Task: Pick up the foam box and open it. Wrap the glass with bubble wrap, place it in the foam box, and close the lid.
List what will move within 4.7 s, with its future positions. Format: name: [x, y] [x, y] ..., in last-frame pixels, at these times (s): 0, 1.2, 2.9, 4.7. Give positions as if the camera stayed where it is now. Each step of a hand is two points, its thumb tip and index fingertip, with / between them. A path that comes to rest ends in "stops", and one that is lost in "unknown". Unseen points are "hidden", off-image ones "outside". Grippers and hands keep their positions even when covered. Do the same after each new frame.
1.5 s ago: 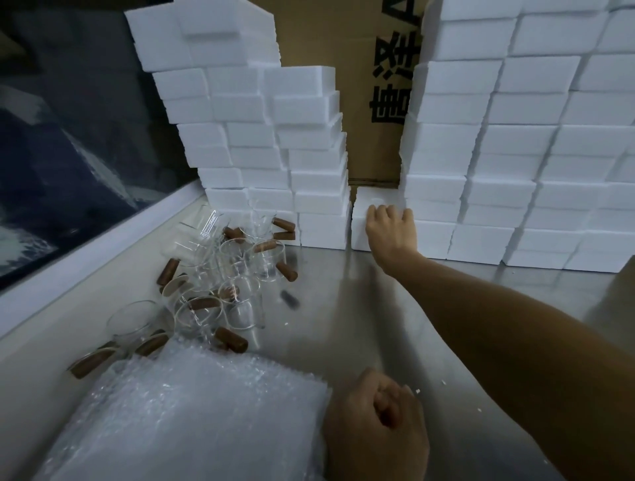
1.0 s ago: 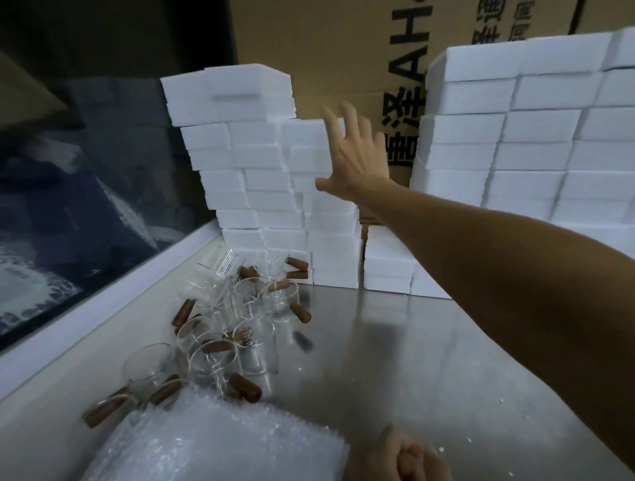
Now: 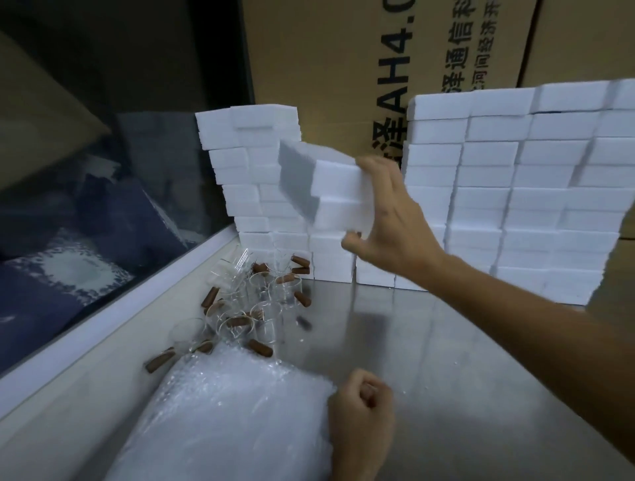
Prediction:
white foam box base: hidden outside [406, 458] [406, 458]
white foam box lid: hidden outside [422, 422] [425, 450]

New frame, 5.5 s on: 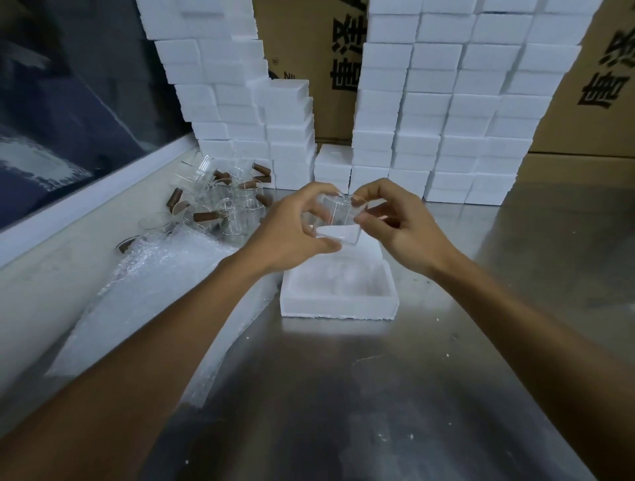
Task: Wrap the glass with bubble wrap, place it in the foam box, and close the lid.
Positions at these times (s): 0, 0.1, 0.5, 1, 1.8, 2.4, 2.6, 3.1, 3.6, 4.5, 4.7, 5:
glass cup with wooden handle: [336, 217] [337, 217] [339, 226] [340, 237] [363, 230] [371, 219] [360, 210] [330, 207] [335, 246] [343, 233] [345, 230] [336, 235]
bubble wrap bag: [159, 307] [159, 307] [159, 307] [159, 307] [198, 312] [241, 273] [243, 273] [254, 283] [264, 256] [305, 235] [353, 235] [349, 240]
left hand: [342, 246]/[341, 191] [343, 246]/[334, 196] [344, 255]/[331, 206] [335, 263]/[324, 208] [201, 201]/[215, 196] [268, 244]/[281, 224] [276, 250]/[278, 211] [317, 239]/[314, 179] [303, 271]/[338, 182] [372, 276]/[409, 202] [360, 224]/[368, 193] [296, 191]/[293, 215]
right hand: [357, 216]/[354, 205] [341, 241]/[346, 196] [341, 252]/[350, 199] [343, 260]/[350, 218] [354, 258]/[383, 241] [380, 208]/[368, 228] [379, 191]/[362, 204] [352, 188]/[348, 209] [329, 224]/[316, 234] [389, 218]/[335, 206] [349, 214]/[347, 194] [346, 220]/[338, 199]

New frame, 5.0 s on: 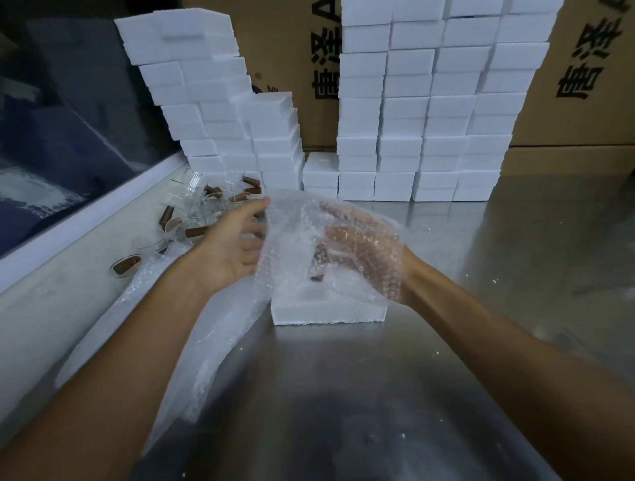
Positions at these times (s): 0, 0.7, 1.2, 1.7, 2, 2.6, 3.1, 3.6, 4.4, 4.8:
glass cup with wooden handle: [319, 243] [312, 256] [310, 260] [275, 248] [316, 248] [323, 260] [318, 269] [312, 266] [324, 262] [330, 264]
bubble wrap bag: [327, 248] [333, 269] [337, 273] [302, 226] [340, 206] [344, 215] [335, 229] [319, 230] [325, 247] [332, 264]
left hand: [278, 202]/[278, 225] [321, 228]/[291, 217] [314, 251]/[308, 243] [271, 224]/[282, 220] [309, 223]/[310, 218] [319, 231]/[320, 233] [295, 228]/[306, 239] [270, 226]/[282, 247] [297, 219]/[309, 231] [304, 250]/[312, 214]
right hand: [328, 227]/[319, 208] [353, 281]/[359, 299] [378, 279]/[379, 297] [406, 221]/[400, 209] [336, 234]/[323, 237] [341, 238]/[341, 247] [344, 239]/[341, 264] [374, 233]/[374, 235] [354, 234]/[372, 268] [368, 251]/[379, 276]

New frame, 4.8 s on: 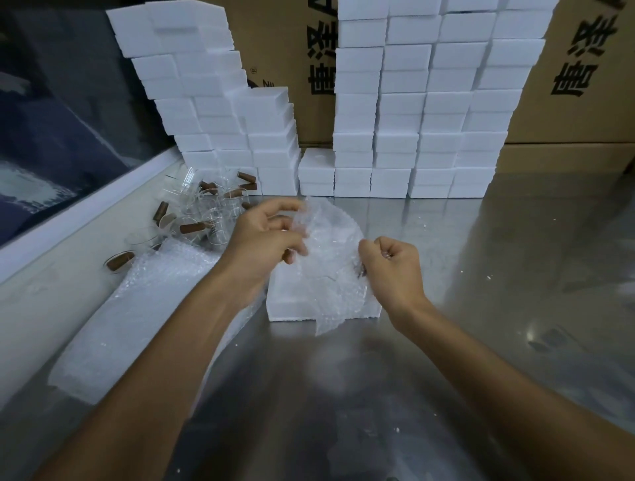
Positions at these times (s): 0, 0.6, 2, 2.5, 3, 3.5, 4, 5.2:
glass cup with wooden handle: [325, 260] [336, 262] [329, 263] [324, 260] [316, 262] [321, 268] [326, 273] [338, 279]
bubble wrap bag: [327, 260] [341, 269] [329, 253] [324, 252] [315, 256] [321, 265] [326, 273] [338, 279]
left hand: [299, 246]/[307, 209] [336, 265]/[344, 263] [358, 282]/[332, 248] [350, 272]/[333, 247] [346, 275]/[323, 240] [344, 285]/[335, 263] [331, 240]/[337, 250] [332, 310]/[334, 252]
right hand: [364, 247]/[374, 272] [370, 235]/[375, 261] [343, 256]/[331, 271] [321, 260]/[321, 278] [313, 262]/[331, 288] [316, 257]/[338, 292] [316, 298]/[323, 251] [344, 314]/[339, 284]

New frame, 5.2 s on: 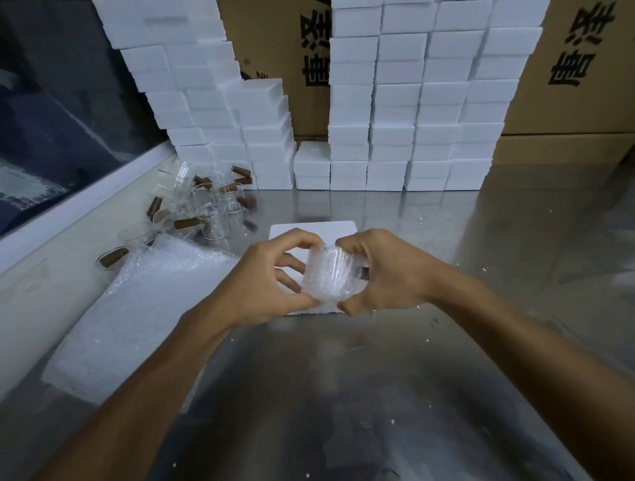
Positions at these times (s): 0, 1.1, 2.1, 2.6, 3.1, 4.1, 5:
white foam box lid: [314, 235] [314, 235] [314, 235] [314, 235] [305, 228] [315, 264] [316, 264]
glass cup with wooden handle: [332, 273] [299, 248] [295, 268] [301, 269] [305, 270] hidden hidden
bubble wrap bag: [332, 273] [302, 248] [300, 268] [305, 269] [311, 270] hidden hidden
left hand: [327, 304]/[328, 245] [305, 264]/[287, 221] [299, 280]/[288, 240] [312, 282]/[291, 241] [280, 219]/[269, 217] [279, 264]/[269, 240] [279, 250]/[282, 254]
right hand: [338, 307]/[334, 278] [335, 239]/[335, 229] [331, 275]/[334, 268] [341, 272]/[340, 265] [351, 239]/[366, 210] [370, 259]/[371, 233] [363, 241]/[366, 243]

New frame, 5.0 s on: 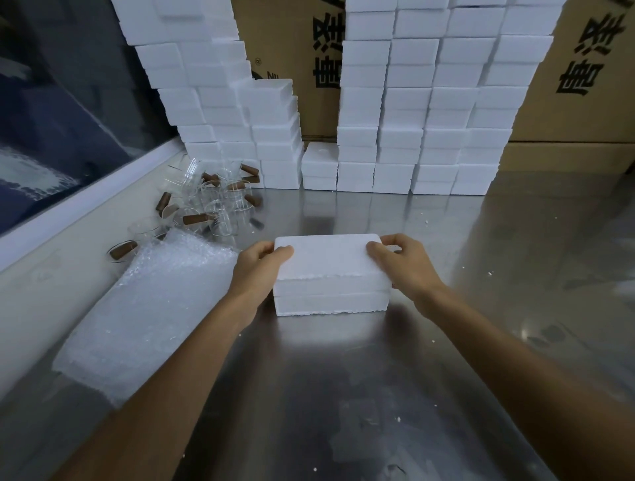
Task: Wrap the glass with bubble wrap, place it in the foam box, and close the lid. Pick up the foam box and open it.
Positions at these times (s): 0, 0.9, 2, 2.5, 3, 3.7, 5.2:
white foam box base: [331, 301] [331, 304] [333, 287] [332, 263] [311, 174] [313, 155] [314, 151]
white foam box lid: [330, 261] [330, 263] [341, 251] [332, 220] [312, 141] [317, 132] [310, 137]
white foam box with lid: [269, 102] [269, 102] [269, 102] [269, 102] [269, 102] [269, 102] [257, 88]
left hand: [288, 248]/[290, 252] [289, 247]/[295, 252] [315, 236]/[290, 246] [327, 200]/[321, 217] [305, 252]/[305, 262] [311, 253]/[309, 267] unknown
right hand: [371, 241]/[374, 244] [373, 245]/[366, 228] [362, 296]/[377, 241] [344, 272]/[345, 216] [321, 192]/[316, 146] [326, 169]/[319, 133] [285, 111]/[276, 75]

